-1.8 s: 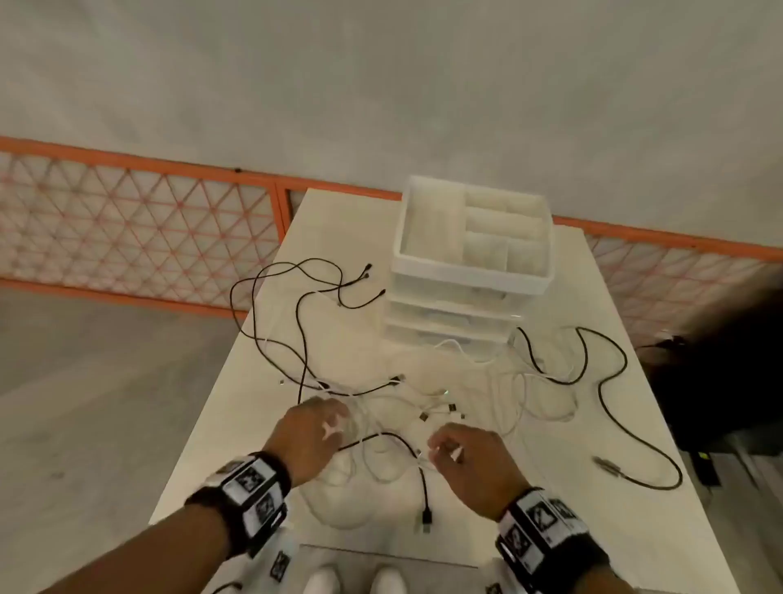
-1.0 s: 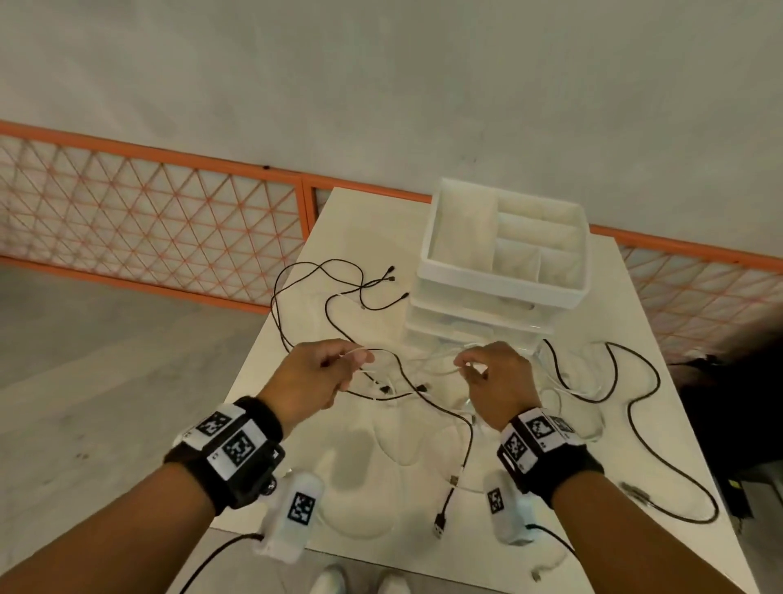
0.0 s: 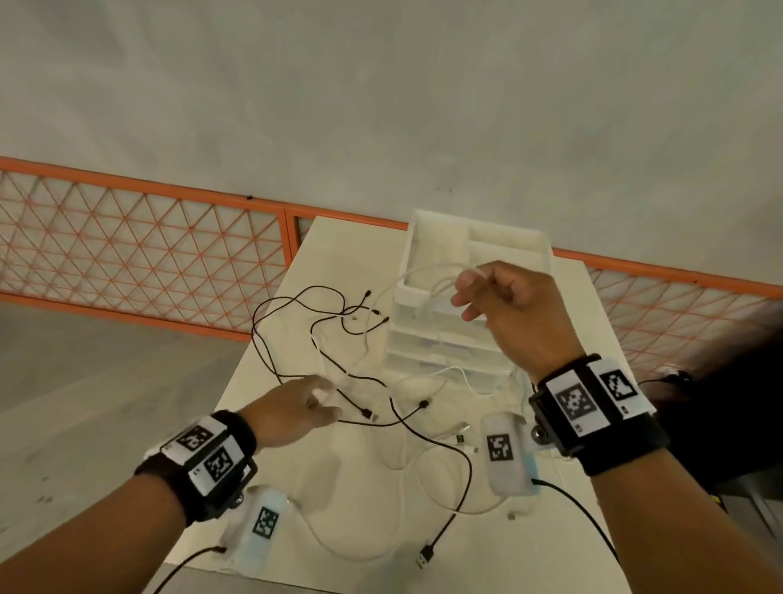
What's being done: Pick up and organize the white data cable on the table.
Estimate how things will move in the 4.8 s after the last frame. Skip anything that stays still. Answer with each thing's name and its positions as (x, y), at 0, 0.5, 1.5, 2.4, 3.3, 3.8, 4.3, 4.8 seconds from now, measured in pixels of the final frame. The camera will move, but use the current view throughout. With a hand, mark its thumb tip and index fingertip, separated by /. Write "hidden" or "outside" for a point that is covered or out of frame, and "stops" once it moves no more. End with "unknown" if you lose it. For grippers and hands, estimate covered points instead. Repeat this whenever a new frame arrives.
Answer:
white data cable: (410, 279) (445, 304) (464, 287) (511, 301) (483, 351) (476, 312) (472, 316) (495, 325)
thick black data cable: (612, 410) (612, 410) (612, 410) (612, 410) (612, 410) (545, 395) (521, 378) (480, 462)
left hand: (344, 405)/(339, 392) (385, 292)/(404, 309) (437, 318)/(443, 343) (514, 358)/(507, 346) (470, 297)/(488, 317) (400, 314)/(411, 340) (383, 311)/(398, 323) (460, 335)/(470, 358)
right hand: (467, 271)/(457, 287) (487, 305)/(480, 291) (500, 270)/(493, 267) (592, 213)/(549, 226) (445, 396)/(455, 392) (548, 302)/(546, 310) (569, 377)/(568, 363) (433, 392)/(435, 387)

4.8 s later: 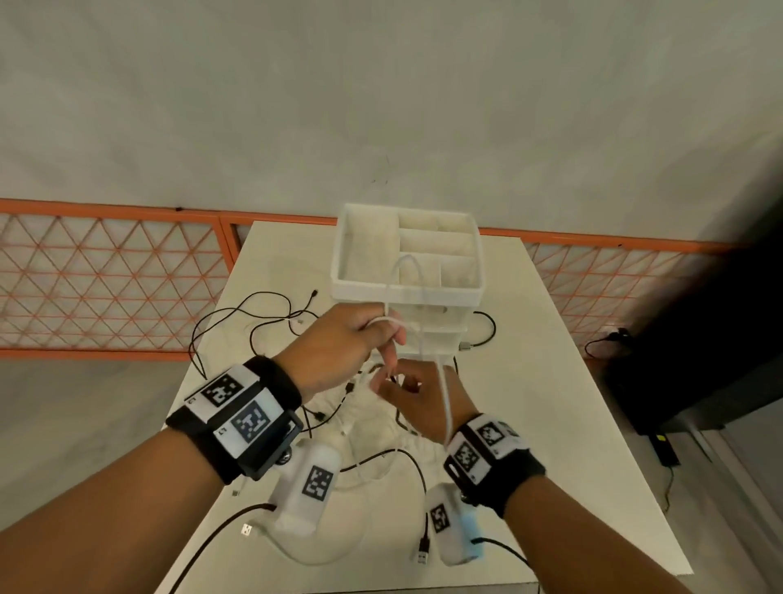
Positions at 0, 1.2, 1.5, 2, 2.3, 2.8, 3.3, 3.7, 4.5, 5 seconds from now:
white data cable: (422, 306) (407, 293) (407, 278) (441, 335) (413, 296) (484, 274) (458, 381) (458, 354) (379, 318) (409, 298)
left hand: (387, 320)/(399, 341) (359, 254)/(386, 258) (290, 239)/(315, 236) (394, 292)/(414, 306) (302, 230)/(322, 244) (324, 334)/(320, 370) (320, 366)/(322, 391) (334, 335)/(346, 350) (364, 299)/(370, 316) (309, 324)/(313, 335)
right hand: (374, 380)/(376, 374) (413, 348)/(407, 343) (507, 293)/(490, 315) (394, 371)/(388, 348) (460, 391)/(469, 404) (549, 251)/(565, 182) (520, 359)/(545, 329) (397, 443)/(404, 424) (393, 262)/(381, 233) (517, 238)/(520, 221)

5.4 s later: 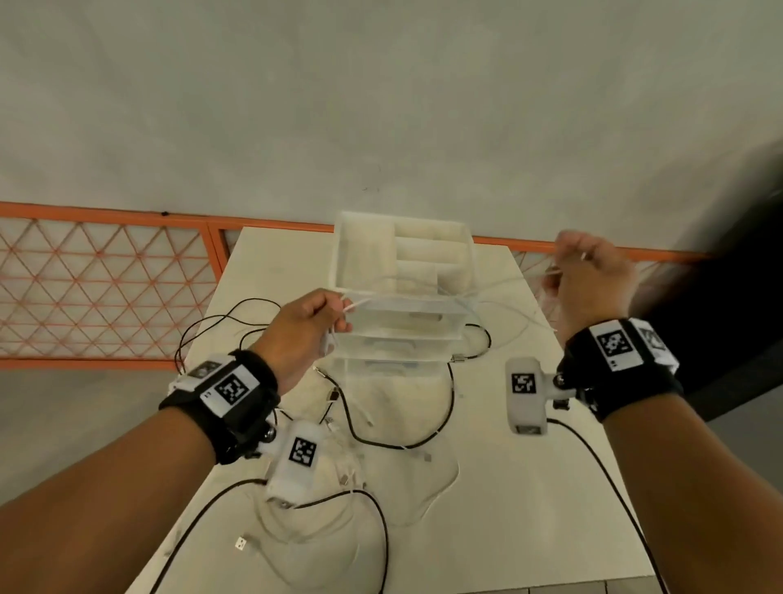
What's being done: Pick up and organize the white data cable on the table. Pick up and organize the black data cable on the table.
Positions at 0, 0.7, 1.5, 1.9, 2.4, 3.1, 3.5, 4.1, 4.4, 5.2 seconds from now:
white data cable: (440, 300) (448, 297) (444, 335) (405, 322) (401, 313) (400, 400) (390, 399) (400, 387) (428, 384) (374, 328)
thin black data cable: (349, 492) (349, 492) (349, 492) (349, 492) (349, 492) (349, 492) (331, 503) (405, 359) (407, 360) (408, 296)
left hand: (339, 307)/(346, 317) (361, 271)/(379, 271) (359, 319)/(373, 331) (390, 322)/(405, 328) (364, 329)/(382, 342) (320, 417)/(331, 427) (317, 408)/(320, 431) (351, 352)/(357, 374) (395, 344)/(404, 364) (294, 283)/(304, 306)
right hand: (563, 254)/(558, 241) (538, 304)/(538, 293) (526, 310)/(529, 280) (412, 320)/(412, 318) (422, 349)/(419, 323) (458, 400)/(459, 368) (380, 508)/(388, 510) (445, 344)/(433, 339) (429, 348)/(416, 336) (484, 312)/(485, 336)

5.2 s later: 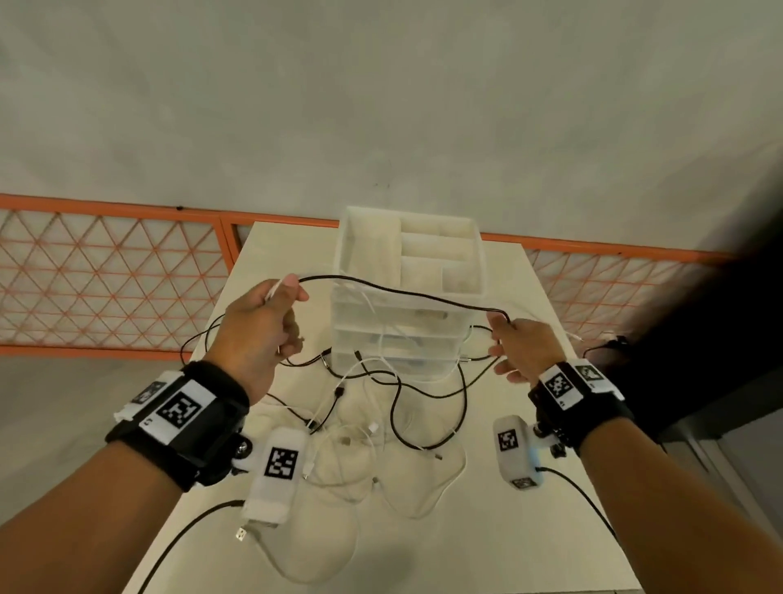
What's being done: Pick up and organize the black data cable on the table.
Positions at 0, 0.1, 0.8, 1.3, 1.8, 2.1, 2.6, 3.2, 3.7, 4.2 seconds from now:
white data cable: (373, 325) (373, 323) (398, 352) (402, 359) (384, 405) (380, 378) (394, 342) (413, 335) (438, 314) (430, 308)
thin black data cable: (404, 293) (408, 289) (449, 346) (412, 361) (400, 411) (398, 406) (392, 387) (421, 378) (439, 345) (434, 353)
left hand: (294, 277)/(304, 301) (292, 285)/(300, 309) (335, 337)/(349, 361) (394, 330)/(402, 370) (311, 422)/(323, 441) (338, 390)/(327, 411) (354, 341)/(359, 361) (366, 342)/(373, 359) (391, 305)/(395, 328) (367, 306)/(379, 321)
right hand: (489, 311)/(490, 336) (508, 275)/(508, 286) (531, 301)/(526, 299) (382, 392)/(396, 389) (453, 407)/(463, 360) (406, 520)/(404, 503) (445, 329)/(427, 324) (533, 300)/(539, 269) (498, 258)/(495, 258) (518, 280)/(514, 266)

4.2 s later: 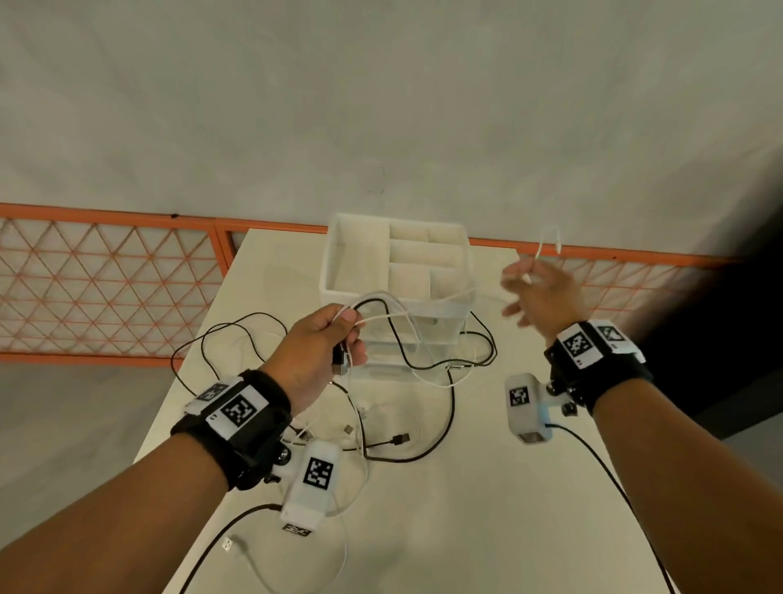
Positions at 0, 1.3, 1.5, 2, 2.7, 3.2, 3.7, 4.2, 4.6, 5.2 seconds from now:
white data cable: (416, 315) (394, 380) (372, 383) (389, 407) (358, 387) (387, 335) (441, 365) (430, 352) (425, 357) (401, 379)
thin black data cable: (410, 361) (400, 414) (377, 399) (401, 400) (390, 414) (399, 332) (450, 382) (440, 374) (432, 372) (420, 402)
thick black data cable: (422, 456) (422, 456) (422, 456) (422, 456) (384, 483) (452, 351) (462, 309) (427, 333) (427, 312) (462, 328)
left hand: (352, 314)/(364, 329) (328, 371)/(341, 386) (346, 382)/(336, 412) (299, 438)/(305, 468) (294, 389)/(308, 404) (330, 332)/(339, 344) (404, 374)/(416, 392) (401, 349)/(412, 365) (385, 334)/(396, 355) (339, 372)/(351, 393)
right hand: (505, 286)/(502, 272) (483, 380)/(480, 353) (380, 411)/(377, 365) (471, 358)/(470, 357) (398, 479)/(395, 466) (474, 301)/(447, 301) (525, 242)/(512, 209) (453, 329)/(433, 302) (464, 277)/(458, 278) (507, 260)/(509, 245)

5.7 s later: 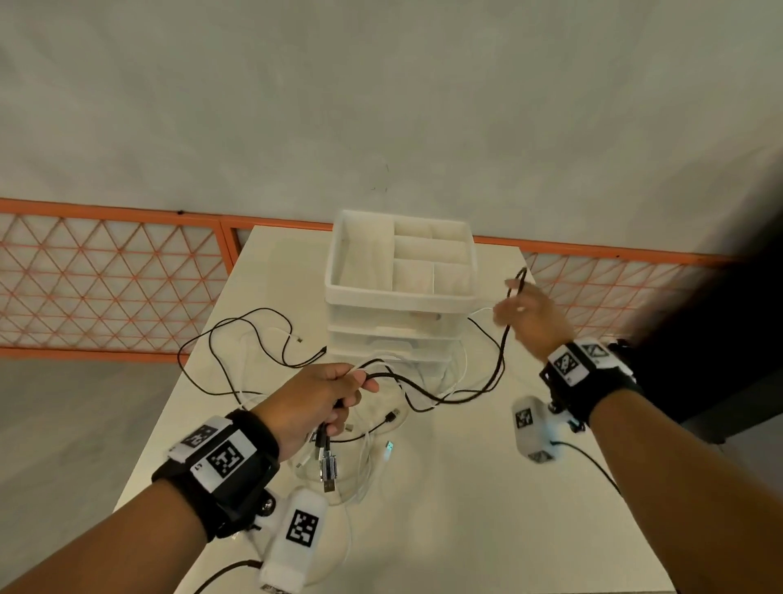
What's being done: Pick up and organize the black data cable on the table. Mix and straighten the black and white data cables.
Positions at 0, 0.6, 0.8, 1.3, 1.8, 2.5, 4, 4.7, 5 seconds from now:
white data cable: (410, 380) (401, 378) (395, 368) (356, 379) (367, 382) (359, 401) (356, 339) (379, 317) (374, 317)
thin black data cable: (422, 407) (420, 411) (414, 411) (351, 377) (373, 383) (359, 401) (378, 368) (386, 364) (386, 349)
thick black data cable: (471, 394) (449, 438) (429, 409) (366, 378) (376, 386) (379, 390) (375, 375) (413, 388) (403, 383)
left hand: (359, 375)/(374, 391) (354, 384)/(369, 400) (356, 377)/(372, 391) (359, 373)/(377, 386) (360, 363)/(371, 399) (311, 437)/(323, 450) (350, 327)/(357, 339) (324, 335)/(319, 360) (305, 314)/(303, 342)
right hand: (492, 310)/(489, 302) (492, 399)/(474, 390) (438, 375)/(433, 368) (373, 395)/(374, 371) (363, 405)/(354, 381) (398, 400)/(394, 376) (387, 320)/(365, 319) (463, 309)/(455, 313) (450, 316)/(453, 344)

